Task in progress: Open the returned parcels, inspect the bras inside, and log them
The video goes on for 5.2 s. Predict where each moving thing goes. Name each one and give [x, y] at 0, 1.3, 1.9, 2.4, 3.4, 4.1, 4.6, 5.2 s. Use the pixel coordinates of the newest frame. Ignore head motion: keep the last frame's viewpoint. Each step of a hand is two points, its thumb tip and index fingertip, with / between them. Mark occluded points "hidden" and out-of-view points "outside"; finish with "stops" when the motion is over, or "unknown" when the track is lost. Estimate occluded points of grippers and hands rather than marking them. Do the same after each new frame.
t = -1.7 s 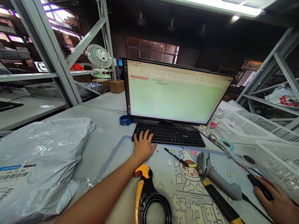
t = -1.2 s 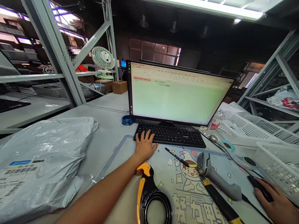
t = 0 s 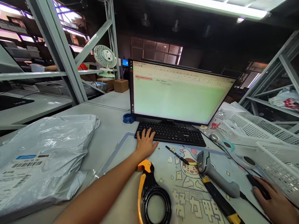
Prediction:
black computer mouse: [259, 187] [265, 191] stops
left hand: [157, 139]/[154, 132] [165, 136]/[160, 127] [162, 134]/[160, 127] [155, 143]/[152, 131] [157, 140]/[155, 128] [163, 137]/[160, 127] [158, 133]/[156, 126] [144, 127]/[147, 125]
right hand: [252, 185]/[249, 174] [215, 149]/[211, 141] [166, 133]/[169, 128] [166, 134]/[169, 129] [167, 133]/[170, 128] [166, 132]/[167, 129] [164, 132]/[163, 127] [160, 132]/[158, 129]

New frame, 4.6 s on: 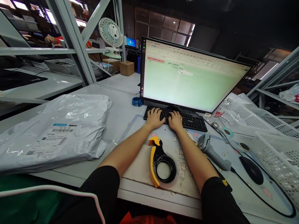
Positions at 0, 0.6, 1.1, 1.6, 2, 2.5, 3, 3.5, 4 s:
black computer mouse: [251, 170] [251, 170] [249, 157] [244, 163] [244, 164] [244, 164] [244, 163] [244, 163] [242, 162]
left hand: [164, 118]/[162, 111] [152, 111]/[154, 110] [153, 111]/[154, 109] [153, 111]/[154, 110] [153, 111]/[154, 110] [153, 111]/[153, 110] [153, 112]/[153, 110] [153, 112]/[154, 110] [156, 112]/[155, 110]
right hand: [170, 117]/[169, 113] [166, 117]/[164, 114] [239, 152]/[241, 145] [241, 163]/[241, 155] [241, 163]/[240, 157] [242, 163]/[242, 157] [241, 162]/[241, 157] [241, 162]/[241, 157] [240, 163]/[238, 157]

